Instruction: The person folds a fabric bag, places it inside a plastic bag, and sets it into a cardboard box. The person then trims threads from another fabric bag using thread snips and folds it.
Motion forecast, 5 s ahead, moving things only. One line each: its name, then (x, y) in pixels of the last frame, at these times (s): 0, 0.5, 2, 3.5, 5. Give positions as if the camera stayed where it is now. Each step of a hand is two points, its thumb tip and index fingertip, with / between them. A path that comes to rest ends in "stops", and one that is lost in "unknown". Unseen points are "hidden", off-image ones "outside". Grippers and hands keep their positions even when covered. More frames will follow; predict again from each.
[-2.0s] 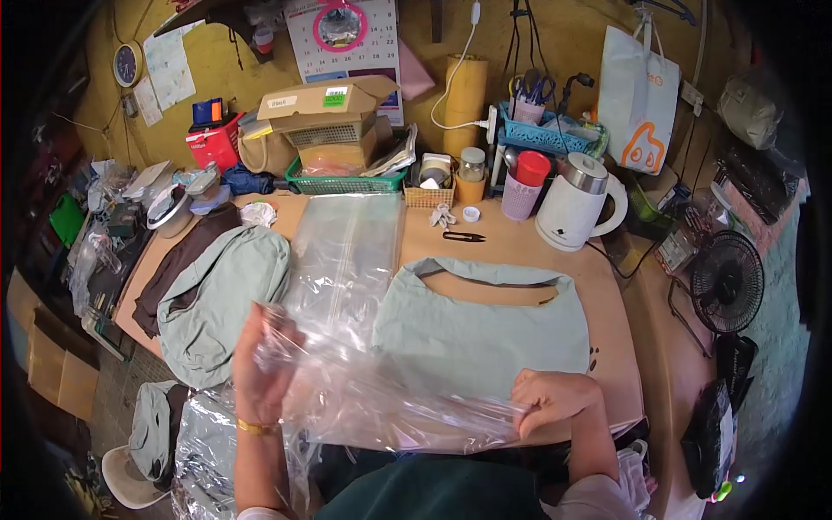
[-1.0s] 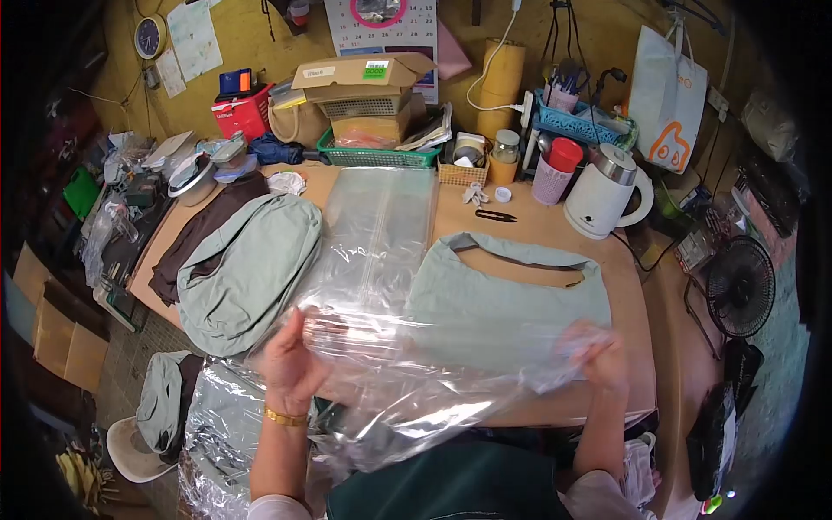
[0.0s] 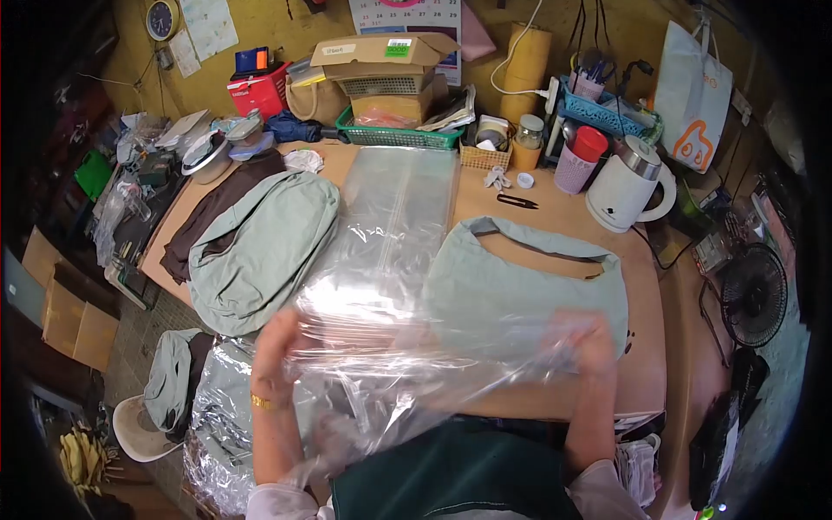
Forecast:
clear plastic bag: (416, 377) (416, 335) (465, 304) (332, 281) (307, 269)
left hand: (275, 312)/(291, 320) (305, 312)/(323, 320) (387, 275)/(405, 277) (271, 324)/(277, 321) (220, 307)/(236, 313)
right hand: (557, 328)/(558, 339) (571, 282)/(559, 304) (549, 278)/(550, 253) (448, 236)/(423, 245) (460, 200)/(408, 214)

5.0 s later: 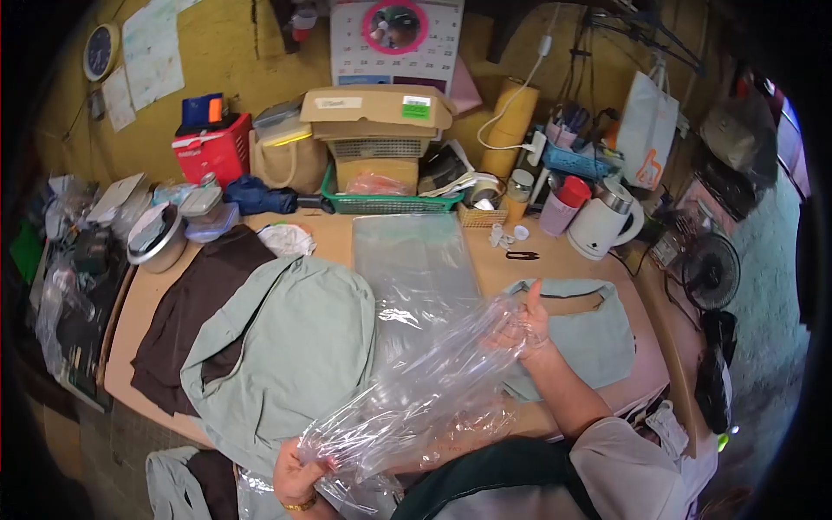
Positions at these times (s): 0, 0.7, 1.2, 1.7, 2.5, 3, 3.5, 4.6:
clear plastic bag: (422, 390) (464, 412) (564, 401) (582, 384) outside outside outside (649, 420)
left hand: (320, 467)/(330, 462) (327, 459)/(344, 436) (496, 401)/(498, 378) (557, 435)/(537, 414) outside outside outside (674, 385)/(668, 379)
right hand: (534, 280)/(503, 306) (565, 354)/(550, 358) (634, 355)/(614, 347) (609, 368)/(615, 349) unknown

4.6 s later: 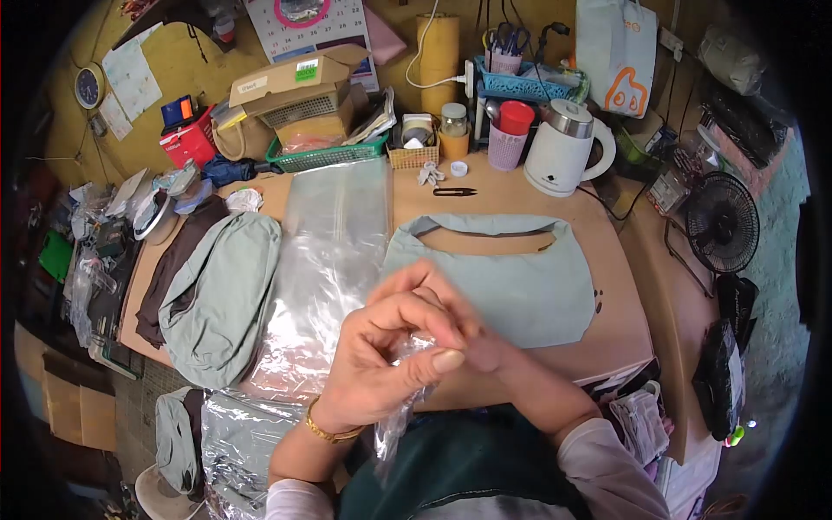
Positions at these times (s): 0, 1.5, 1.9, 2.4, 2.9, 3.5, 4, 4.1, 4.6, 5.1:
clear plastic bag: (400, 403) (446, 346) (459, 361) (307, 213) (360, 246) (324, 278) (391, 264) (391, 257) (381, 285) (370, 293)
pale green fabric shoulder bag: (501, 283) (501, 283) (501, 283) (501, 283) (483, 305) (477, 306) (487, 320) (489, 320) (483, 323) (513, 315)
left hand: (456, 365)/(444, 349) (329, 398)/(341, 376) (322, 412)/(341, 385) (259, 299)/(269, 273) (392, 310)/(376, 291) (306, 313)/(287, 300) (451, 319)/(419, 299) (457, 328)/(421, 306) (372, 341)/(349, 324) (301, 329)/(309, 290)
right hand: (439, 326)/(389, 286) (562, 297)/(549, 284) (583, 312)/(557, 322) (511, 321)/(503, 281) (475, 351)/(477, 310) (492, 340)/(497, 301) (548, 395)/(536, 361) (556, 389)/(542, 369) (451, 293)/(446, 283) (521, 290)/(522, 278)

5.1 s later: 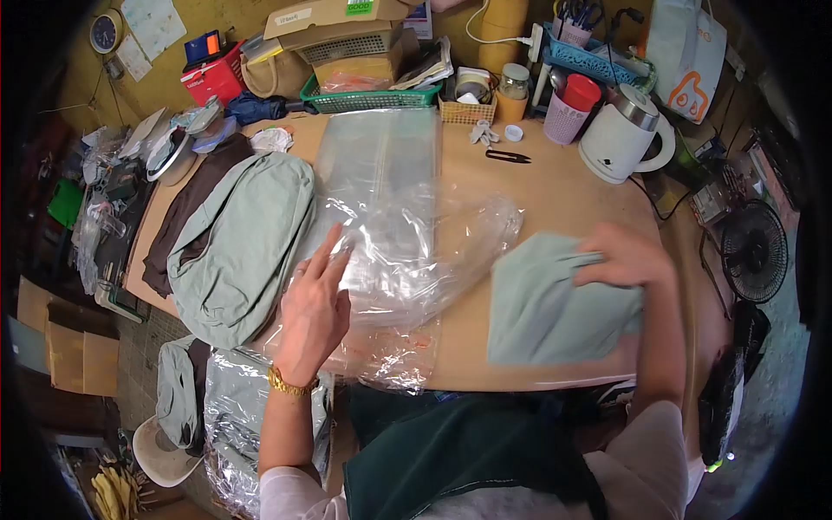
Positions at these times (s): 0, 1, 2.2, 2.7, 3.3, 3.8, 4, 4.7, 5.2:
clear plastic bag: (422, 260) (517, 156) (506, 227) (503, 240) (519, 299) (524, 290) (573, 293) (557, 283) (575, 289)
pale green fabric shoulder bag: (562, 302) (543, 163) (533, 260) (525, 251) (534, 315) (521, 318) (525, 293) (559, 263) (585, 276)
left hand: (335, 294)/(351, 249) (471, 214)/(438, 185) (541, 335)/(552, 258) (501, 371)/(515, 346) (540, 322)/(536, 281) (572, 256)/(570, 248) (653, 315)/(651, 314) (519, 379)/(506, 399) (539, 402)/(529, 396)
right hand: (584, 281)/(584, 267) (562, 171)/(569, 154) (487, 256)/(482, 223) (457, 275)/(451, 235) (463, 273)/(471, 226) (437, 289)/(426, 252) (435, 253)/(432, 222) (505, 235)/(502, 195) (503, 277)/(503, 250)

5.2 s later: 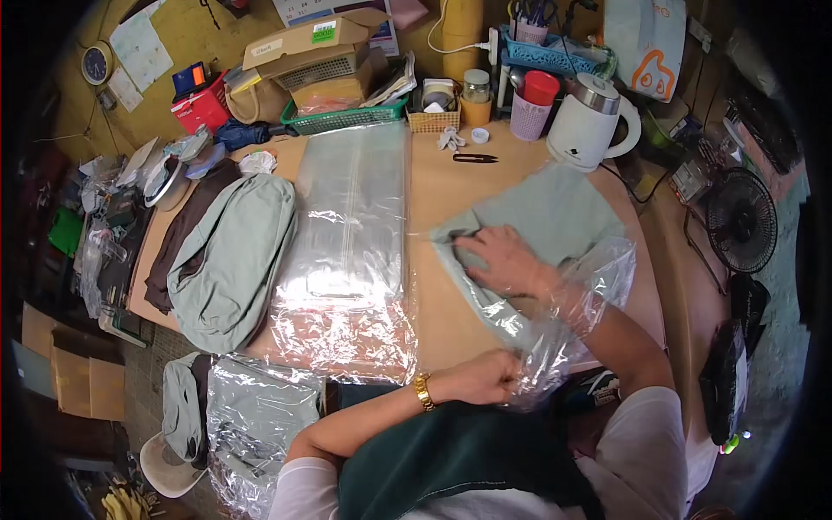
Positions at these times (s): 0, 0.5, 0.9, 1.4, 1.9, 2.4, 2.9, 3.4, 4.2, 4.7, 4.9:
clear plastic bag: (539, 273) (542, 274) (526, 286) (521, 286) (510, 284) (409, 293) (419, 241) (431, 288) (450, 287) (479, 279) (483, 288)
pale green fabric shoulder bag: (533, 253) (536, 260) (522, 277) (501, 275) (484, 273) (386, 277) (358, 263) (362, 280) (405, 281) (423, 281) (423, 281)
left hand: (514, 386)/(504, 382) (502, 383)/(524, 377) (441, 261)/(399, 226) (412, 266)/(392, 255) (397, 274)/(394, 282) (279, 335)/(281, 325) (289, 330)/(279, 322) (341, 240)/(321, 203) (329, 199)/(308, 191) (401, 228)/(384, 199) (401, 228)/(388, 199)
right hand: (471, 269)/(468, 244) (462, 293)/(440, 250) (475, 266)/(472, 230) (490, 232)/(510, 191) (467, 230)/(479, 185) (495, 365)/(472, 346) (590, 224)/(581, 217) (438, 303)/(428, 258) (581, 186)/(590, 196) (599, 230)/(603, 222) (610, 264)/(605, 266)

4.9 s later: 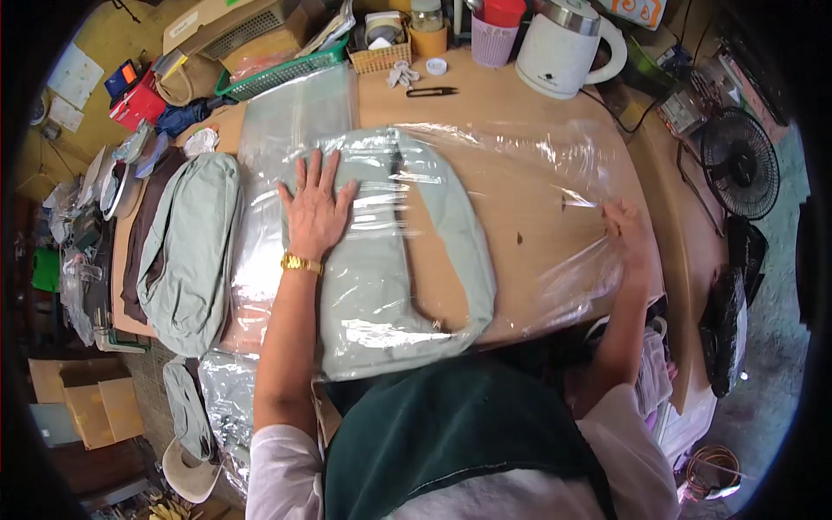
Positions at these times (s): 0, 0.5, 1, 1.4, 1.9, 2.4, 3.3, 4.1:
clear plastic bag: (455, 240) (443, 258) (417, 217) (409, 212) (386, 248) (379, 246) stops
left hand: (351, 185)/(332, 154) (505, 200)/(511, 180) (241, 119)/(231, 126) (123, 89)/(145, 117) (458, 190)/(417, 67) (426, 250)/(465, 196) (436, 224)/(455, 207) (417, 258)/(396, 256)
right hand: (600, 204)/(595, 205) (555, 197)/(548, 209) (641, 155)/(632, 152) (626, 133)/(623, 132) (447, 166)/(448, 165) (463, 154)/(462, 149) (468, 159)/(414, 179) (420, 249)/(421, 246)

